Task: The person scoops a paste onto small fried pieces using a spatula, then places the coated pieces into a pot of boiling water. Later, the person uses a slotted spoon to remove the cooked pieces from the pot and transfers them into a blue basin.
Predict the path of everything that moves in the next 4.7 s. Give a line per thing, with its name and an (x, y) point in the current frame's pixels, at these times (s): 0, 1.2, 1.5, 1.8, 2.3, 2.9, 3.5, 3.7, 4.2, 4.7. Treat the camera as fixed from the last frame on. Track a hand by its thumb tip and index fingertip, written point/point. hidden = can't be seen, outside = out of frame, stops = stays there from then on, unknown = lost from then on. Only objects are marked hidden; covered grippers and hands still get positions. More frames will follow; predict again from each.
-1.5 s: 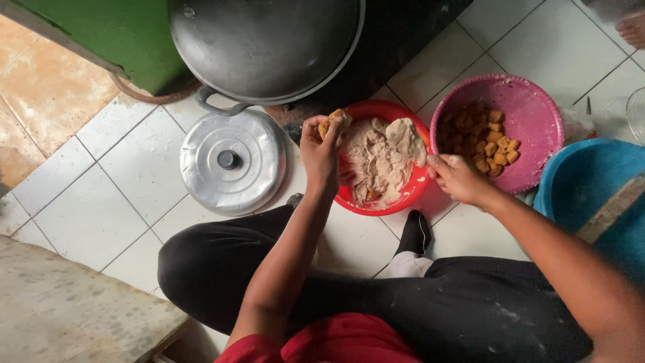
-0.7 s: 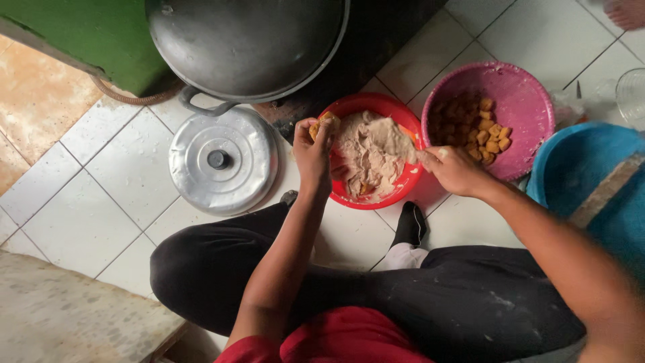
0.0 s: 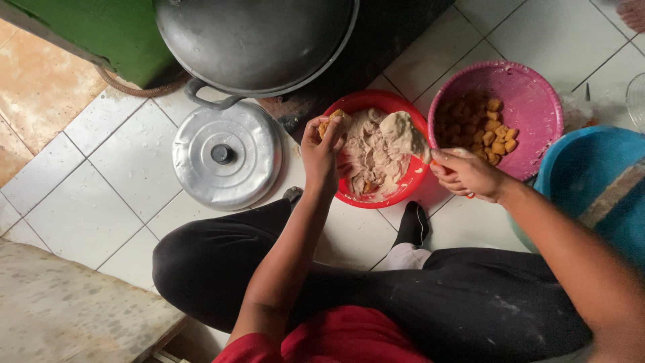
orange spatula: (415, 145) (440, 113) (452, 100) (452, 114) (422, 127) (447, 114) (503, 101) (531, 96) (616, 109) (588, 143)
fried tofu piece: (332, 124) (390, 112) (409, 104) (394, 113) (381, 115) (348, 128) hidden hidden hidden hidden
left hand: (335, 119)/(330, 121) (394, 121)/(392, 97) (404, 140)/(397, 86) (403, 133)/(401, 100) (384, 119)/(382, 94) (351, 124)/(356, 126) (390, 27)/(386, 5) (382, 119)/(383, 107) (460, 196)/(454, 191) (451, 170)/(448, 165)
right hand: (435, 151)/(446, 172) (455, 133)/(435, 146) (471, 119)/(471, 109) (471, 130)/(484, 116) (448, 145)/(448, 132) (466, 133)/(441, 153) (507, 132)/(479, 140) (518, 138)/(504, 140) (582, 168)/(569, 153) (571, 194)/(552, 180)

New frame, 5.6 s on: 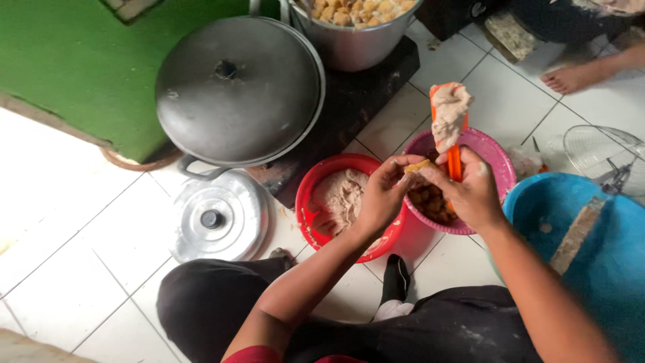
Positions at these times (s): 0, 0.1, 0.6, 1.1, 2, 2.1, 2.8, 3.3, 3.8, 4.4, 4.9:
orange spatula: (450, 131) (452, 132) (461, 139) (424, 150) (425, 154) (411, 164) (385, 201) (439, 141) (510, 120) (456, 175) (458, 166)
fried tofu piece: (418, 169) (420, 176) (418, 168) (406, 159) (350, 156) (335, 160) (338, 171) (366, 104) hidden hidden hidden
left hand: (414, 174)/(420, 161) (409, 172)/(417, 164) (405, 165)/(418, 167) (399, 158)/(407, 144) (357, 165)/(348, 135) (338, 161)/(333, 130) (349, 180)/(328, 140) (371, 101)/(358, 90) (352, 182)/(347, 163) (328, 226)/(329, 217) (356, 226)/(358, 218)
right hand: (427, 168)/(437, 164) (430, 171)/(441, 166) (457, 171)/(454, 174) (446, 172)/(439, 170) (441, 173)/(451, 167) (432, 184)/(439, 177) (395, 204)/(385, 217) (451, 160)/(434, 174) (504, 143)/(487, 152) (449, 188)/(455, 177) (445, 185)/(455, 182)

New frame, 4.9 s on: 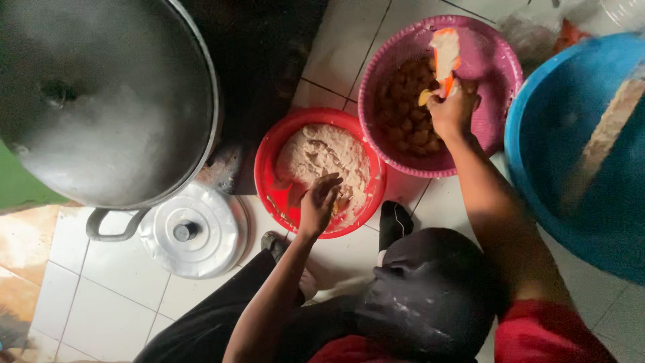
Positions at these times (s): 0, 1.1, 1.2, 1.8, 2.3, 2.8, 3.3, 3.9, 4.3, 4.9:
orange spatula: (445, 63) (313, 187) (309, 188) (295, 159) (365, 87) (332, 122) (346, 136) (305, 178) (340, 192) (442, 81)
fried tofu piece: (426, 97) (293, 210) (295, 210) (286, 194) (351, 161) (304, 151) (299, 160) (264, 156) (260, 156) hidden
left hand: (337, 186)/(338, 173) (297, 209)/(287, 206) (298, 210)/(289, 205) (287, 190)/(282, 192) (350, 159)/(358, 146) (310, 172)/(282, 129) (315, 179)/(283, 132) (255, 174)/(243, 152) (274, 169)/(259, 151) outside
right hand: (433, 93)/(445, 87) (335, 199)/(320, 190) (333, 206)/(319, 198) (302, 169)/(306, 173) (365, 148)/(368, 130) (366, 150)/(356, 157) (377, 153)/(385, 130) (349, 198)/(349, 172) (351, 185)/(345, 199) (469, 102)/(434, 134)

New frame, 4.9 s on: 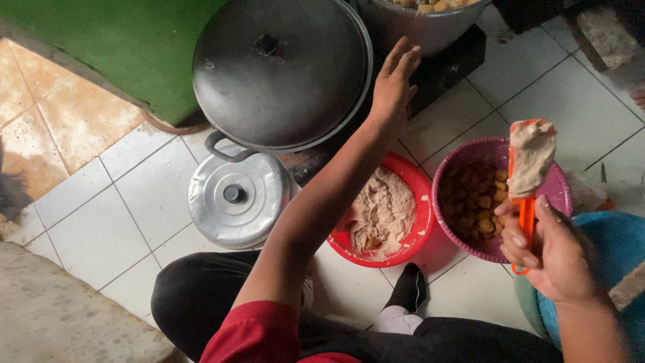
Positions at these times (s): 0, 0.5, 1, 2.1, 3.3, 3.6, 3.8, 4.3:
orange spatula: (528, 176) (536, 186) (480, 179) (469, 183) (520, 144) (522, 150) (483, 169) (489, 149)
fried tofu piece: hidden hidden hidden hidden (464, 179) (442, 167) (439, 159) (467, 180)
left hand: (411, 62)/(403, 49) (356, 197)/(361, 191) (348, 224)/(351, 222) (340, 240)/(344, 237) (464, 174)/(475, 172) (438, 168)/(444, 165) (440, 162)/(440, 153) (462, 190)/(476, 161)
right hand: (544, 199)/(503, 212) (490, 201)/(501, 207) (451, 193)/(463, 196) (449, 204)/(462, 207) (479, 191)/(487, 173) (507, 186)/(489, 190) (493, 191)/(463, 203) (494, 188)/(491, 178)

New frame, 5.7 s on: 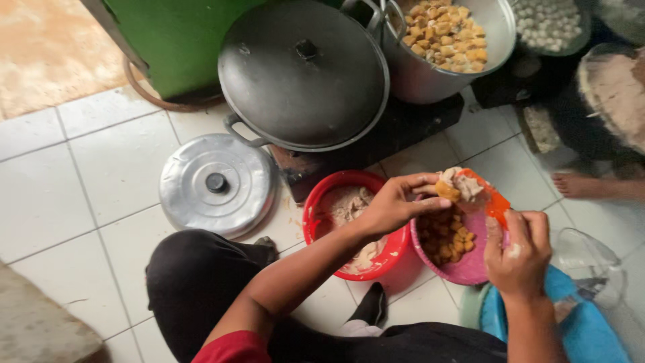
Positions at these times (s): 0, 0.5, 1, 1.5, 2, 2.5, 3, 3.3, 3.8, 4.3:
orange spatula: (484, 198) (418, 213) (421, 197) (463, 199) (480, 200) (548, 202) (448, 231) (431, 232) (462, 205) (379, 191)
fried tofu piece: (448, 189) (412, 174) (393, 178) (424, 99) hidden hidden hidden hidden hidden hidden
left hand: (445, 205)/(452, 181) (406, 184)/(414, 162) (394, 193)/(390, 175) (412, 123)/(403, 106) (317, 198)/(313, 178) (300, 216)/(290, 189) (283, 224)/(275, 200) (282, 224)/(276, 200) (357, 209)/(357, 189) (315, 195)/(317, 195)
right hand: (489, 219)/(503, 212) (441, 236)/(452, 226) (439, 223)/(422, 229) (471, 221)/(450, 223) (485, 221)/(454, 226) (526, 220)/(514, 217) (433, 246)/(434, 239) (426, 256)/(434, 253) (442, 230)/(445, 224) (375, 210)/(380, 201)

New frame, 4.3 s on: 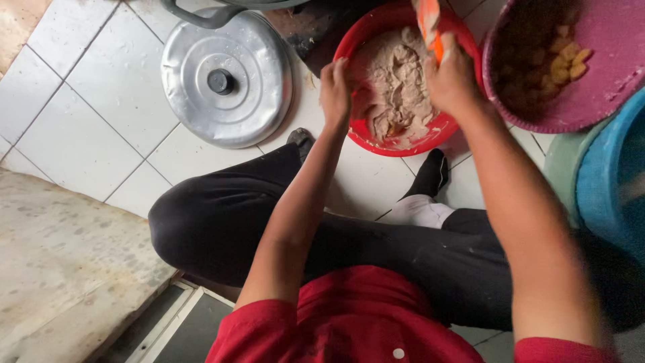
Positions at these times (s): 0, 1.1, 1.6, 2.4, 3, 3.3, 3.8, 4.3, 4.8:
orange spatula: (430, 25) (392, 61) (527, 9) (567, 19) (525, 39) (536, 28) outside outside outside
fried tofu piece: hidden (332, 87) (365, 78) (459, 51) (490, 41) (482, 35) (407, 63) hidden hidden
left hand: (341, 60)/(346, 58) (342, 77)/(316, 66) (461, 96)/(487, 58) (463, 50)/(464, 47) (487, 84)/(487, 20) (482, 75)/(475, 4) (416, 51)/(418, 58) (421, 11)/outside (317, 108)/(310, 104)
right hand: (427, 58)/(434, 41) (400, 86)/(395, 86) (485, 85)/(494, 79) (530, 81)/(519, 88) (538, 73)/(521, 63) (542, 64)/(555, 44) (618, 32)/(594, 31) outside (608, 55)/(615, 66)

